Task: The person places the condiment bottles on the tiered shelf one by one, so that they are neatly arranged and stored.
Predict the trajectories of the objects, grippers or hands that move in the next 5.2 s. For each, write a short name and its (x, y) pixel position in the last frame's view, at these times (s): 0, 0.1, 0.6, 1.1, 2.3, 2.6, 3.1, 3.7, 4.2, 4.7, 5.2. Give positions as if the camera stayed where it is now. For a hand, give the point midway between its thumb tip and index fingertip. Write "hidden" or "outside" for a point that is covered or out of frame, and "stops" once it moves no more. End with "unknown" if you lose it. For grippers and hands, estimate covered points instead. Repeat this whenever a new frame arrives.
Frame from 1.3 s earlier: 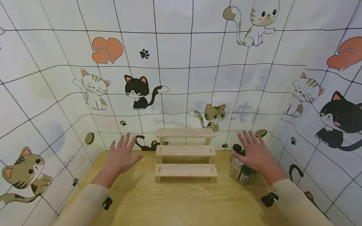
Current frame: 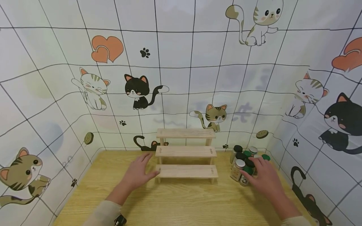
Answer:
small green-capped spice bottle: (245, 176) (245, 176) (245, 176) (246, 177) (232, 152) (223, 146) (202, 136) (175, 123) (167, 123) stops
left hand: (157, 163) (158, 164) (164, 171) stops
right hand: (247, 166) (248, 167) (250, 170) (251, 172) (234, 144) (225, 139) (204, 130) (175, 118) (166, 118) (165, 119) (168, 120)

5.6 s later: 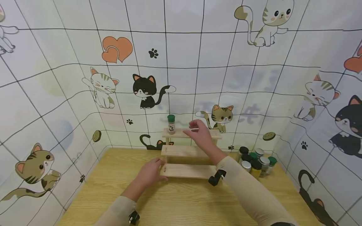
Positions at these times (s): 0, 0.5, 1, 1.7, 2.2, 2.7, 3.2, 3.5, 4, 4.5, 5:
silver-capped jar of tan spice: (246, 166) (246, 166) (246, 166) (246, 166) (245, 170) (242, 172) (237, 176) (238, 172) (234, 162) (223, 148) (212, 135)
right hand: (189, 127) (216, 140) (238, 150) (248, 160) (245, 165) (243, 167) (238, 169) (238, 165) (235, 154) (224, 141) (212, 127)

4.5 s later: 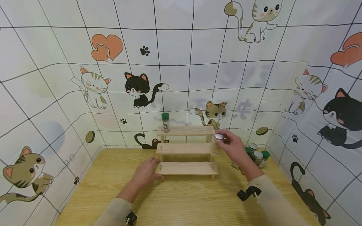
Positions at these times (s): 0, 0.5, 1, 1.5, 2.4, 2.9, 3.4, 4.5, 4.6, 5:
silver-capped jar of tan spice: (217, 144) (205, 132) (195, 123) (188, 122) stops
right hand: (218, 137) (206, 124) (195, 116) (187, 114) (186, 114) (198, 115) (218, 125) (249, 150) (250, 152) (251, 157)

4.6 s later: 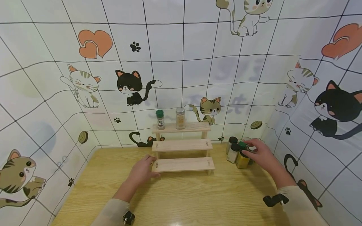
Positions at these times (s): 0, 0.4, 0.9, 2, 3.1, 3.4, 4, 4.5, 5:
black-capped jar of yellow spice: (243, 159) (243, 159) (243, 159) (236, 155) (215, 129) (211, 122) (202, 119) stops
right hand: (245, 146) (246, 151) (244, 153) (238, 147) (216, 121) (211, 115) (201, 111) stops

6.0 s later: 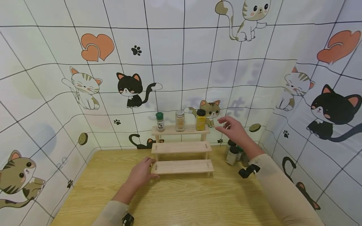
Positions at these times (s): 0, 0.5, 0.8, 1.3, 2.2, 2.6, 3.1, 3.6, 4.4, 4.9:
black-capped jar of white seasoning: (232, 156) (232, 156) (232, 156) (231, 155) (227, 160) (225, 154) (215, 146) (197, 140) (174, 137) (165, 138)
right hand: (219, 124) (230, 135) (234, 141) (234, 146) (227, 153) (225, 147) (215, 139) (197, 133) (172, 131) (163, 132)

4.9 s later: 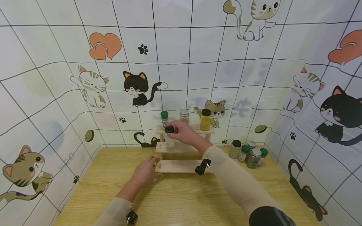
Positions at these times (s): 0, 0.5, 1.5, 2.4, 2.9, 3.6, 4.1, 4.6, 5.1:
small green-capped spice bottle: (243, 154) (243, 154) (243, 154) (243, 154) (243, 154) (243, 154) (242, 153) (240, 155) (236, 150)
right hand: (168, 131) (164, 133) (165, 132) (210, 141) (235, 141) (245, 144) (246, 149) (245, 150) (239, 145)

